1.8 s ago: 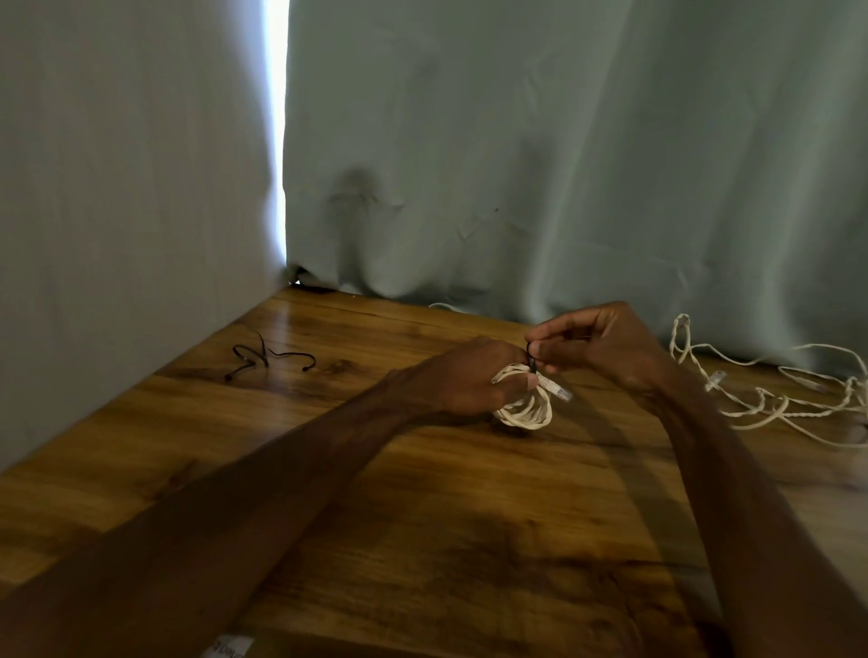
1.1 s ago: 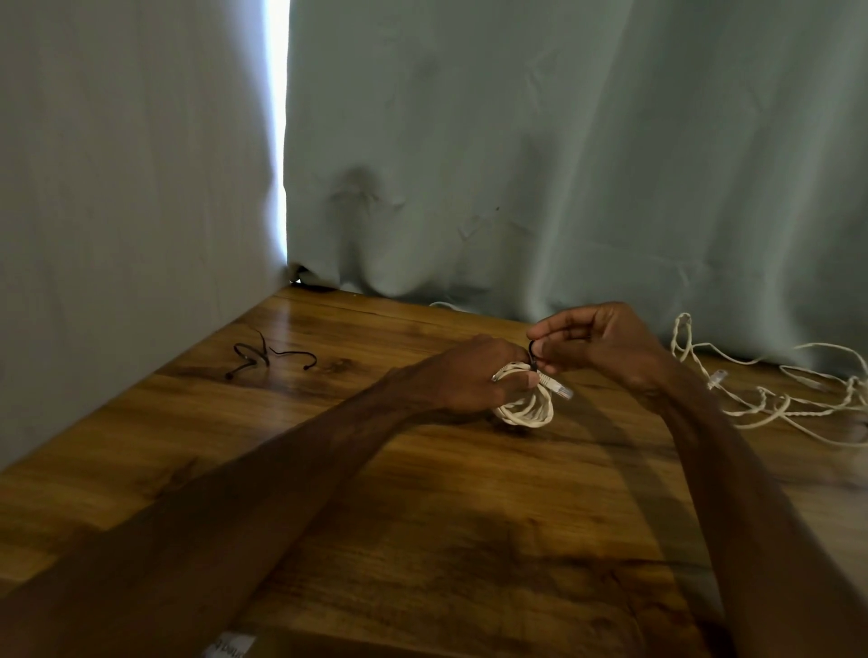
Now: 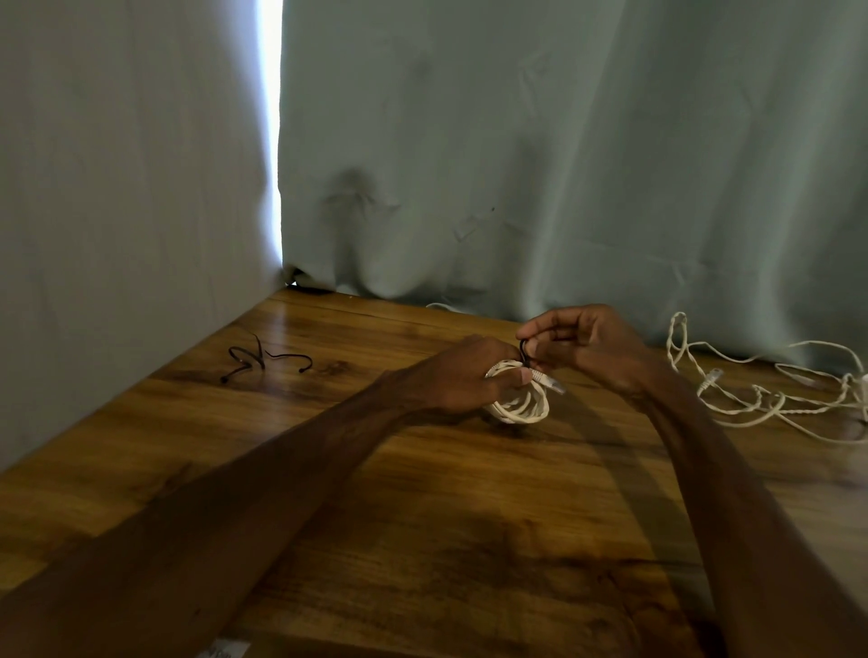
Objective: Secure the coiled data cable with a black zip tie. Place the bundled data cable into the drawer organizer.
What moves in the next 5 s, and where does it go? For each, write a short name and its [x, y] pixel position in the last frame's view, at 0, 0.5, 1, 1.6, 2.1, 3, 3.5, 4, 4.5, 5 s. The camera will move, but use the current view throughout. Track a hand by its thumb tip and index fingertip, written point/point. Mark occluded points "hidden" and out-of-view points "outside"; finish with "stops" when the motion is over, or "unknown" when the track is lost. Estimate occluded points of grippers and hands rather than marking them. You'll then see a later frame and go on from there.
coiled white cable with black tie: [519, 392] [517, 391] [514, 390] [515, 393] [510, 376] [593, 418] outside outside outside outside
left hand: [528, 368]/[516, 386] [527, 367]/[516, 385] [526, 366]/[516, 389] [530, 373]/[524, 392] [521, 354]/[517, 374] [526, 369]/[529, 398] outside/[865, 539] outside outside outside
right hand: [536, 354]/[525, 338] [536, 357]/[526, 341] [531, 344]/[523, 332] [530, 354]/[522, 341] [520, 339]/[510, 355] [632, 408]/[628, 418] outside outside outside outside

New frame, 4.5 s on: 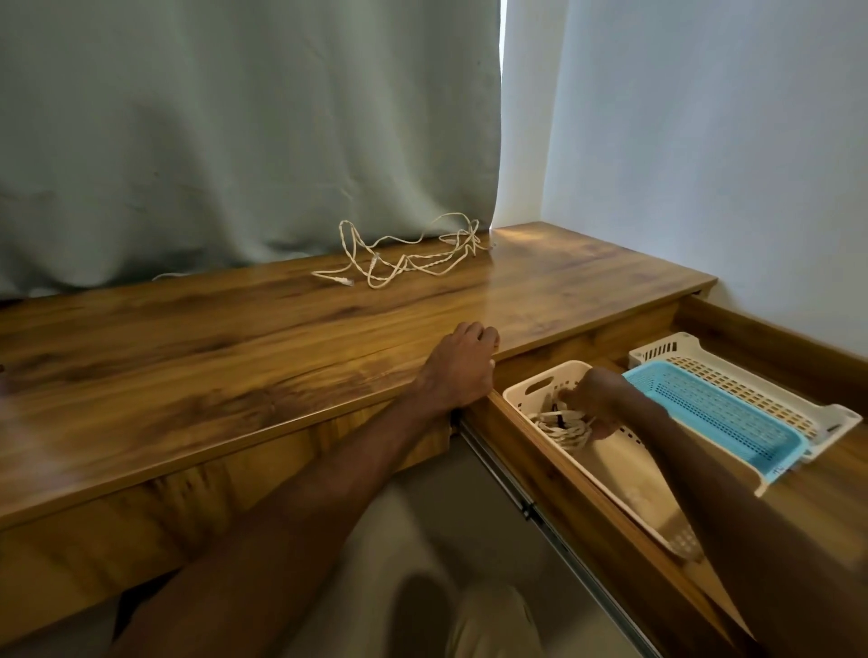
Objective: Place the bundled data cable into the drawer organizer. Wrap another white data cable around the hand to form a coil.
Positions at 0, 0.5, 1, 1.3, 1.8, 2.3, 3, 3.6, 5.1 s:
smooth white data cable: [406, 265] [406, 265] [406, 265] [406, 265] [409, 266] [372, 269] [321, 288] [323, 274] [301, 275]
left hand: [495, 358]/[498, 338] [470, 342]/[469, 344] [309, 328]/[313, 330] [292, 313]/[294, 312] [294, 299]/[299, 290] [285, 290]/[295, 269] [199, 291]/[214, 286] [309, 271]/[311, 280] [196, 225]/[207, 239]
right hand: [562, 395]/[574, 401] [519, 336]/[520, 345] [385, 330]/[380, 327] [368, 284]/[368, 264] [360, 278]/[371, 262] [300, 293]/[295, 279] [332, 280]/[342, 281] [329, 288]/[334, 273] [350, 212]/[342, 208]

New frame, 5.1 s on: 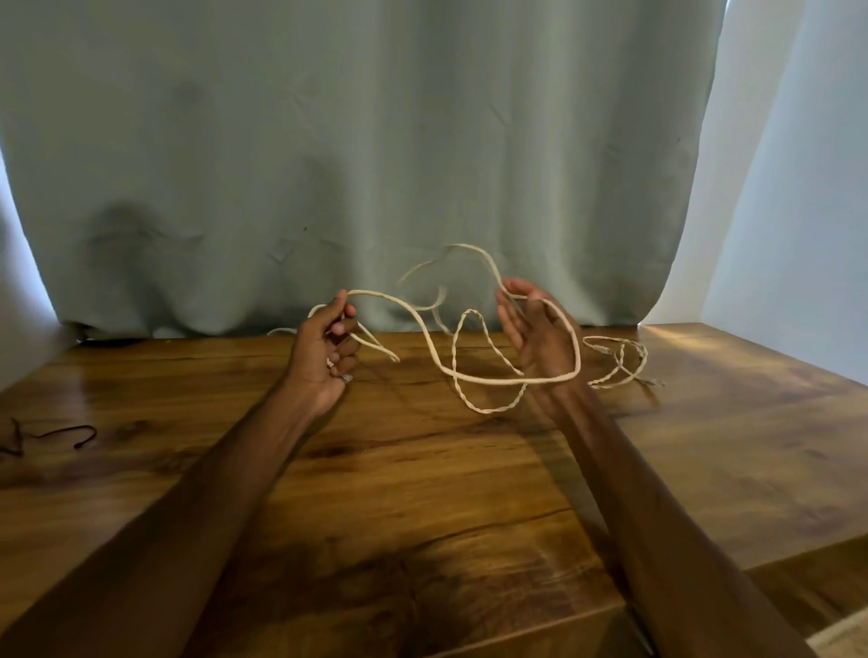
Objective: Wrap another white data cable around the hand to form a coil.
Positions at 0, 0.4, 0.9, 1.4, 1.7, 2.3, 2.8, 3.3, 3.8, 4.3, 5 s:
smooth white data cable: [454, 373] [408, 390] [392, 404] [403, 411] [415, 414] [462, 429] [457, 390] [483, 401] [465, 389] [427, 378] [451, 360]
twisted white cable: [586, 377] [586, 377] [586, 377] [554, 390] [600, 382] [590, 380] stops
left hand: [343, 293]/[353, 312] [376, 318]/[399, 322] [388, 318]/[404, 330] [400, 338]/[410, 359] [430, 357]/[444, 380] [435, 357]/[434, 403] [374, 328]/[398, 341] [417, 360]/[440, 386] [453, 375]/[461, 383] [383, 314]/[397, 340] [405, 316]/[419, 347]
right hand: [528, 300]/[512, 292] [450, 358]/[438, 355] [450, 406]/[438, 394] [455, 410]/[451, 408] [533, 399]/[522, 407] [460, 377]/[459, 395] [530, 350]/[515, 361] [537, 333]/[518, 330] [502, 380]/[485, 374] [480, 374]/[472, 394] [484, 328]/[495, 294]

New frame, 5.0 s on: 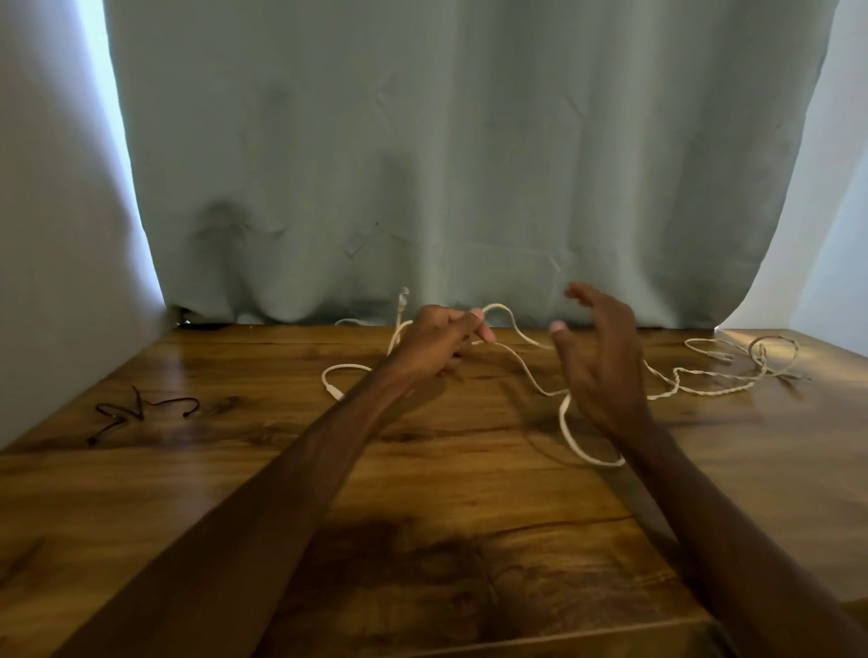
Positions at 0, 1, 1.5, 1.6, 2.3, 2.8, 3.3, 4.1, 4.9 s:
smooth white data cable: [522, 355] [551, 394] [502, 375] [499, 376] [499, 373] [509, 380] [455, 363] [448, 387] [459, 386]
left hand: [477, 309]/[490, 341] [457, 308]/[460, 345] [407, 270]/[421, 292] [408, 281]/[418, 297] [427, 285]/[435, 312] [463, 306]/[470, 322] [455, 322]/[476, 309] [456, 352]/[478, 330] [458, 331]/[485, 334]
right hand: [557, 325]/[570, 290] [558, 339]/[556, 341] [559, 299]/[543, 326] [583, 267]/[558, 297] [496, 340]/[489, 358] [503, 312]/[492, 326] [447, 378]/[462, 398] [448, 393]/[446, 410] [454, 394]/[449, 407]

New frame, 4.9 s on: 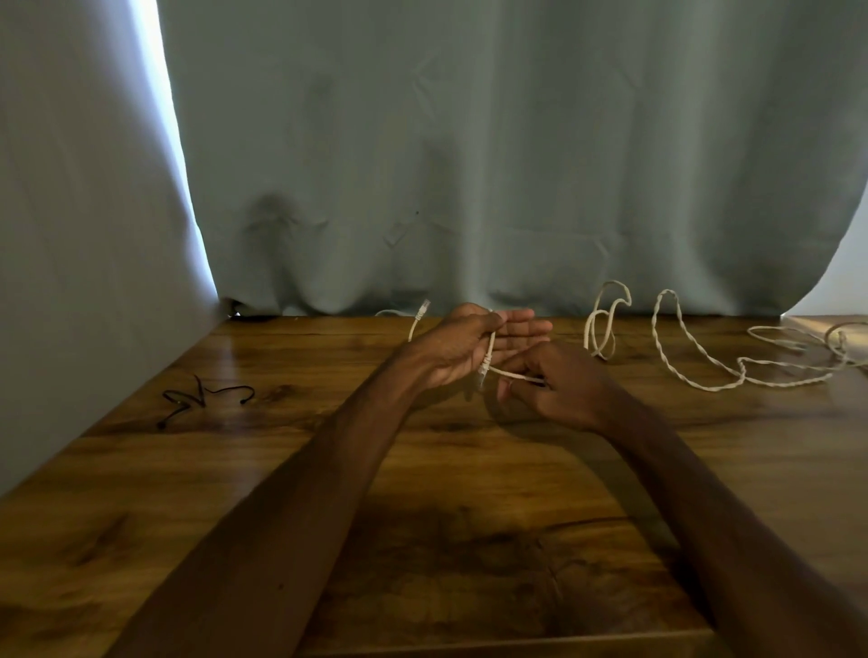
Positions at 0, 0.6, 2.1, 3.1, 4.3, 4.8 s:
smooth white data cable: [509, 374] [517, 347] [495, 347] [508, 352] [495, 344] [510, 331]
left hand: [507, 318]/[535, 322] [510, 336]/[521, 374] [474, 316]/[481, 290] [524, 288]/[553, 283] [481, 310]/[494, 304] [485, 299]/[469, 335]
right hand: [505, 383]/[499, 396] [550, 330]/[549, 347] [505, 354]/[495, 369] [538, 383]/[532, 355] [511, 358]/[495, 368] [532, 326]/[526, 363]

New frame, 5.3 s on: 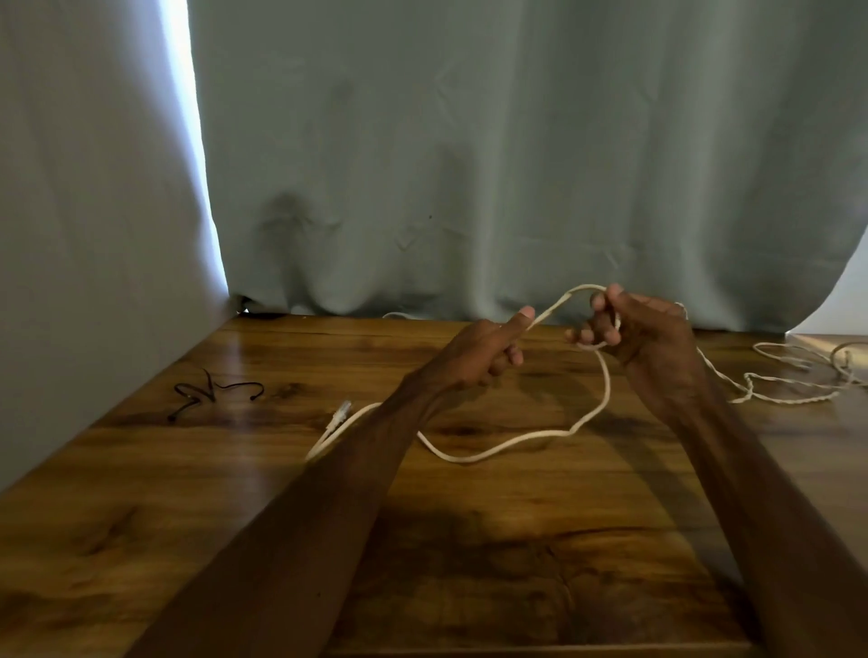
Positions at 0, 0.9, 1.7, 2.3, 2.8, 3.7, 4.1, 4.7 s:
smooth white data cable: [570, 296] [496, 350] [487, 351] [537, 340] [519, 351] [474, 316] [497, 328] [549, 355]
left hand: [530, 308]/[519, 365] [507, 309]/[522, 311] [485, 307]/[486, 291] [551, 334]/[522, 371] [546, 309]/[576, 327] [475, 286]/[482, 281] [499, 308]/[506, 310] [563, 313]/[545, 350]
right hand: [611, 289]/[594, 312] [506, 376]/[501, 406] [510, 361]/[486, 369] [556, 334]/[549, 324] [531, 413]/[532, 410] [519, 341]/[496, 347] [523, 346]/[510, 349] [567, 322]/[560, 324]

